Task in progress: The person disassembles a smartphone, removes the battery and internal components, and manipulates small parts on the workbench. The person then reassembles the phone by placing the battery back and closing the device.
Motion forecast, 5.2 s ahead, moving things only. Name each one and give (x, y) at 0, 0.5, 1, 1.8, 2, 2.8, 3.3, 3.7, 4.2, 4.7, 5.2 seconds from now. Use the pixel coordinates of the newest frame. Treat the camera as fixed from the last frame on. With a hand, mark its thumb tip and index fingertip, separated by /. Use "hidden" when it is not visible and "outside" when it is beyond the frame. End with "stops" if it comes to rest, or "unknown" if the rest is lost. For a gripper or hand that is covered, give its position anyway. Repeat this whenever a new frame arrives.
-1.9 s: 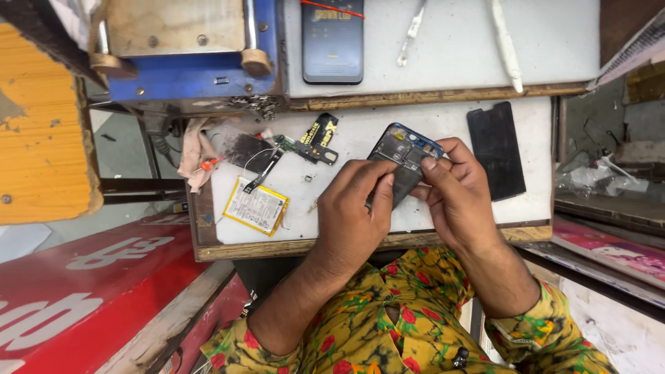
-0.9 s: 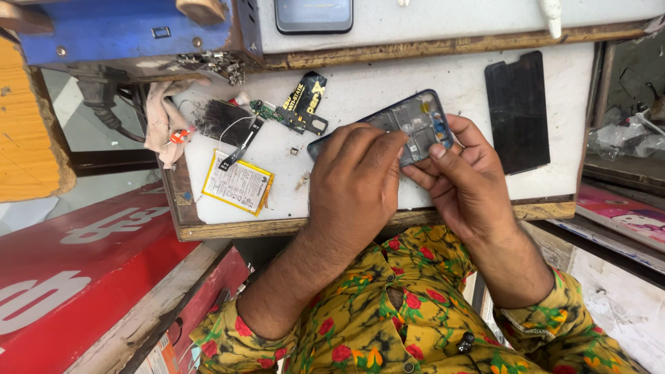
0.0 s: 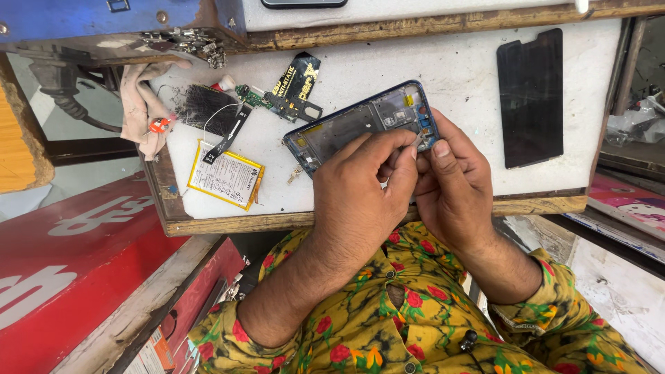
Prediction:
blue smartphone frame: (361, 132) (364, 136) (364, 136) (365, 140) (365, 141) (366, 141) (367, 140) (365, 140) (364, 141) (364, 145) (360, 144)
left hand: (412, 151)/(409, 135) (398, 163)/(397, 149) (407, 175)/(412, 151) (415, 177)/(415, 152) (414, 177)/(415, 152) (409, 177)/(410, 152) (407, 178)/(409, 151) (408, 180)/(409, 154) (406, 178)/(406, 153) (406, 185)/(408, 154) (385, 167)/(393, 142)

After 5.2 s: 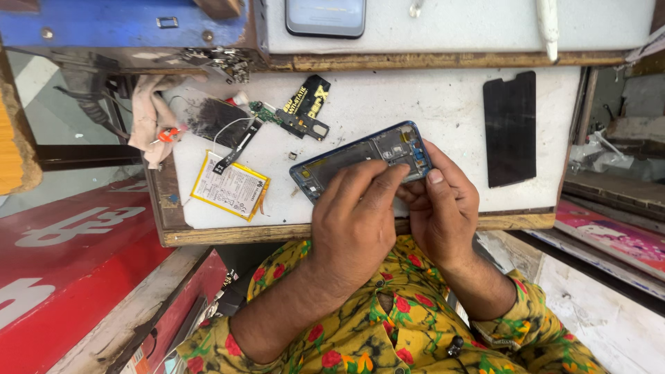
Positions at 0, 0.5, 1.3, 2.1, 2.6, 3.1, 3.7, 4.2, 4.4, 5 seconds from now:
blue smartphone frame: (361, 165) (362, 165) (360, 164) (363, 173) (360, 171) (360, 171) (362, 173) (377, 161) (394, 147) (457, 121)
small metal blade: hidden hidden (416, 170) hidden hidden hidden hidden hidden (371, 170) hidden
left hand: (390, 187)/(400, 164) (401, 189)/(408, 164) (405, 199)/(410, 173) (410, 201)/(413, 174) (398, 192)/(407, 168) (404, 188)/(409, 164) (358, 214)/(367, 197) (341, 204)/(346, 193) (358, 180)/(356, 157) (376, 184)/(375, 170)
right hand: (439, 176)/(421, 144) (436, 175)/(419, 141) (438, 174)/(421, 143) (426, 175)/(419, 149) (430, 178)/(418, 148) (431, 178)/(419, 148) (437, 176)/(424, 149) (422, 196)/(415, 147) (419, 183)/(404, 154) (420, 168)/(439, 133)

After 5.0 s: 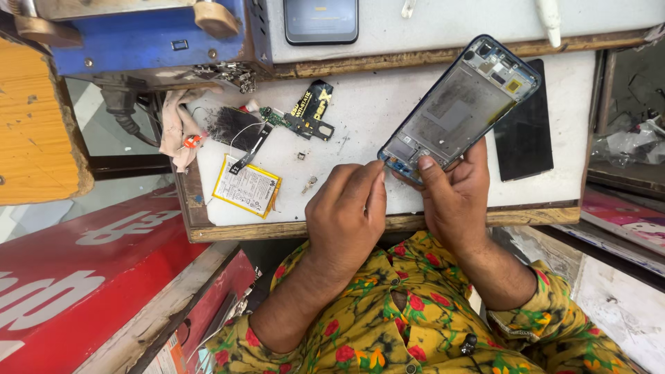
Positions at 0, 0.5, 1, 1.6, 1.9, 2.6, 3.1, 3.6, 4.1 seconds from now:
blue smartphone frame: (459, 110) (467, 119) (468, 112) (467, 109) (465, 109) (473, 128) (477, 144) (469, 125) (467, 122)
left hand: (379, 175)/(377, 161) (380, 171)/(383, 152) (379, 163)/(382, 149) (380, 163)/(380, 156) (385, 166)/(376, 163) (381, 171)/(374, 167) (383, 162)/(377, 158) stops
right hand: (424, 158)/(443, 123) (425, 162)/(446, 130) (431, 158)/(443, 128) (433, 154)/(441, 125) (432, 155)/(442, 124) (431, 164)/(423, 143) (426, 165)/(420, 148) (427, 163)/(427, 142) (428, 164)/(441, 135)

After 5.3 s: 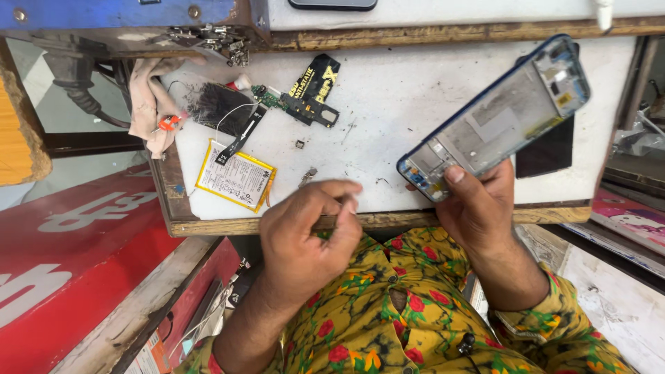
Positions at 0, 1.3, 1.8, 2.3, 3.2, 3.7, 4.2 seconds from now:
blue smartphone frame: (494, 117) (499, 121) (498, 120) (503, 137) (505, 219) (452, 289) (460, 289)
small metal blade: hidden hidden (388, 167) (394, 170) (396, 166) (393, 186) (392, 186)
left hand: (352, 199)/(336, 210) (391, 170)/(381, 164) (382, 175)/(381, 162) (391, 178)/(386, 170) (396, 190)/(406, 172) (380, 205)/(397, 203) (376, 201)/(393, 199)
right hand: (450, 168)/(455, 126) (444, 172)/(460, 143) (447, 168)/(464, 138) (443, 169)/(462, 142) (421, 189)/(448, 187) (396, 227)/(405, 202) (399, 227)/(409, 199)

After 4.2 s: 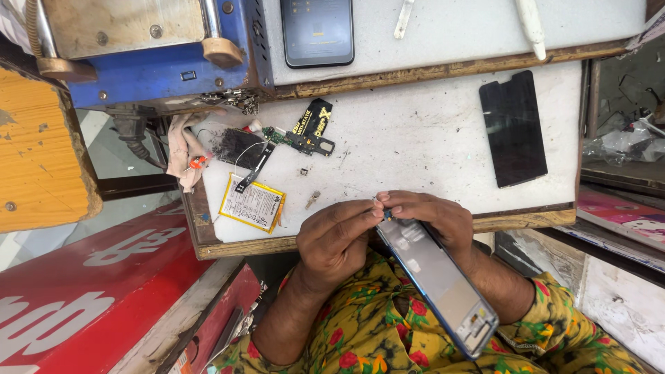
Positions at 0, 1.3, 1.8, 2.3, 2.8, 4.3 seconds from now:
blue smartphone frame: (436, 283) (472, 158) (466, 152) (387, 168) (387, 149) (384, 150)
small metal blade: (376, 203) hidden hidden (353, 210) hidden hidden
left hand: (365, 216)/(376, 212) (376, 205)/(378, 184) (377, 203)/(379, 183) (344, 218)/(350, 198) (378, 216)/(386, 197) (399, 212)/(394, 205)
right hand: (387, 238)/(393, 213) (413, 196)/(404, 185) (408, 195)/(401, 185) (413, 214)/(414, 194) (427, 209)/(424, 180) (415, 235)/(409, 211)

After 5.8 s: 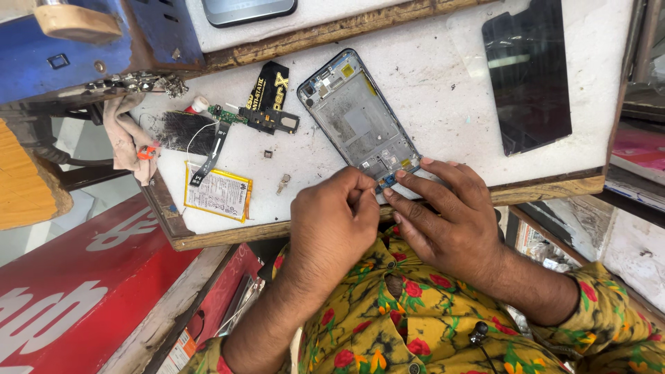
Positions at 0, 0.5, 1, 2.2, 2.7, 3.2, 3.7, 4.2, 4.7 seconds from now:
small metal blade: hidden hidden hidden hidden (271, 192) (311, 196) (319, 190) (327, 183) (343, 193)
left hand: (370, 191)/(368, 190) (370, 191)/(368, 190) (368, 192)/(366, 188) (254, 293)/(241, 277) (296, 217)/(291, 205) (309, 208)/(307, 191) (326, 203)/(324, 183) (324, 196)/(326, 173) (331, 200)/(334, 184)
right hand: (399, 219)/(388, 195) (399, 219)/(388, 195) (398, 218)/(389, 195) (405, 209)/(397, 188) (360, 201)/(368, 196) (353, 194)/(354, 177) (357, 195)/(355, 182) (411, 181)/(428, 112) (378, 175)/(367, 152)

